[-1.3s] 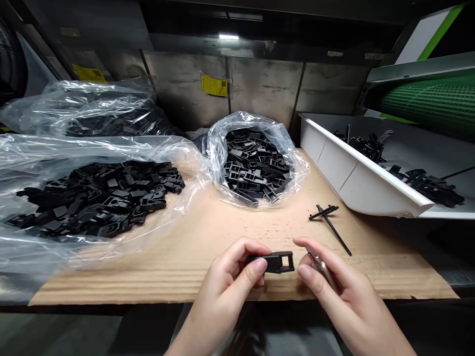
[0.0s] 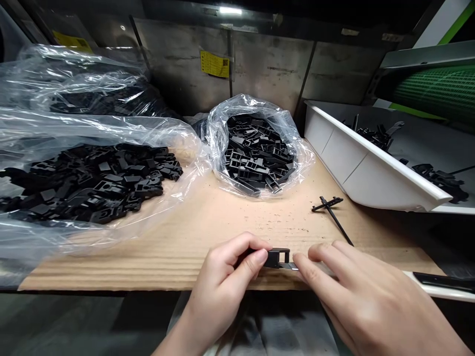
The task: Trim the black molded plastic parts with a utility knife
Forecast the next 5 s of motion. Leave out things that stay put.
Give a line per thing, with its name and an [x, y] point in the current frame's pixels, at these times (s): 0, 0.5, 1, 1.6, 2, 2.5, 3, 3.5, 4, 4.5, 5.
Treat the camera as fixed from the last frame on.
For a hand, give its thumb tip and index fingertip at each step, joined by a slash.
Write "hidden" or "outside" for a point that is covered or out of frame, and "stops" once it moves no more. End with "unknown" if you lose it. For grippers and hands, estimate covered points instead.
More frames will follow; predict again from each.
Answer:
utility knife: [315, 271] [321, 268] [278, 306] [289, 259] [299, 254] [295, 250] [308, 262] [316, 271] [293, 267] [284, 282] [290, 268]
tapered black plastic lever: [266, 259] [266, 261] [265, 253] [272, 254] [272, 255] [274, 258] [266, 260] [266, 274] [265, 265] stops
left hand: [265, 253]/[272, 262] [267, 255]/[272, 266] [278, 248]/[277, 224] [274, 255]/[286, 261] [273, 256]/[286, 264] [274, 259]/[286, 265] [280, 276]/[290, 255] [285, 292]/[295, 272] [272, 271]/[286, 266] [272, 270]/[287, 264] [274, 272]/[289, 269]
right hand: [323, 277]/[300, 267] [329, 282]/[315, 277] [283, 294]/[268, 271] [293, 270]/[281, 262] [304, 267]/[291, 260] [300, 265]/[290, 255] [313, 269]/[299, 269] [294, 253]/[292, 274] [299, 278]/[286, 273] [294, 288]/[284, 305] [293, 277]/[278, 268]

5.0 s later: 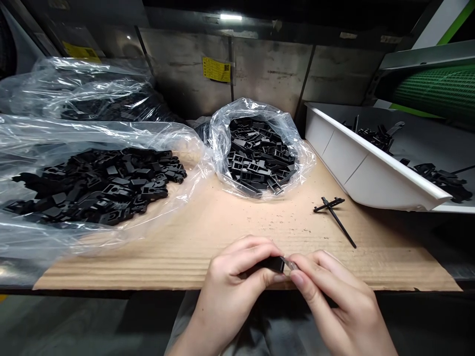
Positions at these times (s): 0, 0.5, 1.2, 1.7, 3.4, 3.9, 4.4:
utility knife: [292, 267] [299, 269] [293, 277] [309, 320] hidden hidden [307, 208]
black plastic sprue runner: hidden hidden hidden hidden hidden outside [276, 226]
left hand: [277, 272]/[292, 268] [277, 272]/[287, 266] [274, 267]/[291, 265] [267, 265]/[288, 261] unknown
right hand: [296, 276]/[281, 267] [304, 277]/[292, 275] [299, 283]/[290, 293] [288, 274]/[288, 307] unknown

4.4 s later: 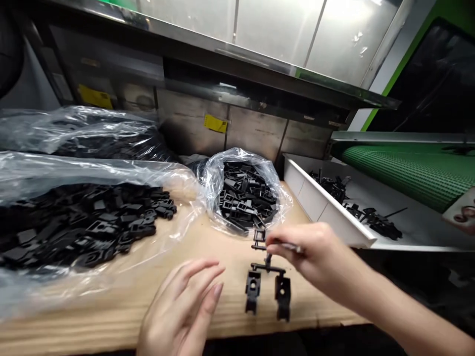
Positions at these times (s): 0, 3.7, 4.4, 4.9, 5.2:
utility knife: [291, 247] hidden [281, 304] [292, 296] [298, 292]
black plastic latch base: [253, 291] [263, 308] [267, 307] [266, 300] [274, 324]
black plastic latch base: [283, 296] [239, 264] stops
tapered black plastic lever: [259, 235] [288, 277] stops
left hand: [218, 293]/[227, 273] [262, 313]/[272, 307] [265, 315]/[276, 296] [260, 311]/[271, 287] [281, 331]/[286, 316]

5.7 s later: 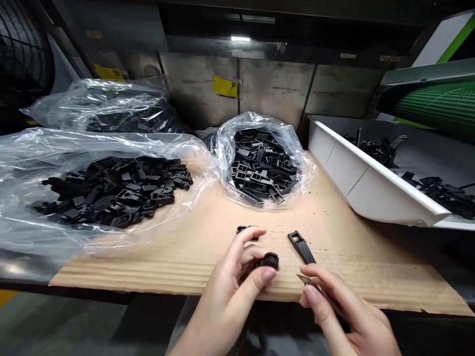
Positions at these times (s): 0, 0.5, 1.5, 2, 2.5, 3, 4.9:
utility knife: [319, 290] [286, 281] [318, 309] [292, 293] [294, 286] [302, 285] hidden
black plastic latch base: [267, 262] [266, 276] [272, 283] [272, 278] [274, 280] [274, 281] [209, 237]
left hand: [269, 262]/[268, 245] [269, 280]/[284, 275] [274, 288]/[290, 284] [276, 282]/[287, 278] [279, 286]/[286, 292] [266, 283]/[284, 275] [208, 244]/[215, 221]
right hand: [308, 290]/[299, 275] [289, 289]/[276, 296] [307, 320]/[293, 314] [299, 304]/[280, 283] [298, 294]/[288, 280] [309, 294]/[292, 284] unknown

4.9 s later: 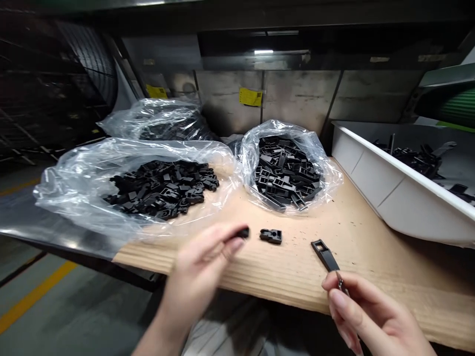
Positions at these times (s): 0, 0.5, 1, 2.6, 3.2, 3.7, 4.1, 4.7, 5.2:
utility knife: hidden [343, 308] [322, 294] [339, 298] [342, 299] [344, 300] [321, 284] [322, 288] [320, 302]
black plastic latch base: [271, 236] [276, 239] [304, 277] [309, 285] [308, 280] [302, 266] [300, 277] [303, 282] [308, 291]
left hand: [238, 240]/[245, 220] [278, 245]/[287, 241] [305, 283]/[321, 278] [312, 295]/[324, 284] [312, 288]/[323, 281] [303, 274]/[307, 279] [303, 285]/[318, 283] [305, 287]/[322, 283] [309, 295]/[327, 299]

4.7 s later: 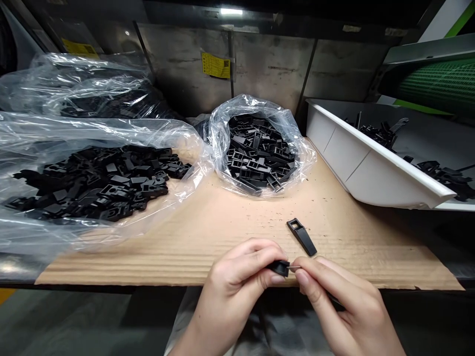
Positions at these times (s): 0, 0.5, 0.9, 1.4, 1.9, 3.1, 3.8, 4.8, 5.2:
utility knife: [296, 269] [294, 284] [317, 274] [297, 278] [306, 262] [301, 279] [325, 287] [325, 295] [333, 308]
black plastic latch base: [278, 268] [282, 276] [277, 268] [279, 270] [281, 278] [289, 282] [288, 281] [291, 278] [291, 274]
left hand: [280, 272]/[295, 267] [284, 280]/[301, 282] [284, 277]/[296, 274] [287, 274]/[298, 277] [294, 283]/[299, 291] [276, 275]/[298, 270] [281, 277]/[302, 272] [291, 285]/[309, 276] [290, 283]/[307, 274]
right hand: [302, 281]/[289, 286] [295, 283]/[300, 318] [323, 295]/[304, 266] [304, 287]/[285, 278] [310, 275]/[300, 261] [304, 279]/[317, 313] [315, 292]/[304, 294] [301, 289]/[297, 307] [307, 283]/[298, 274]

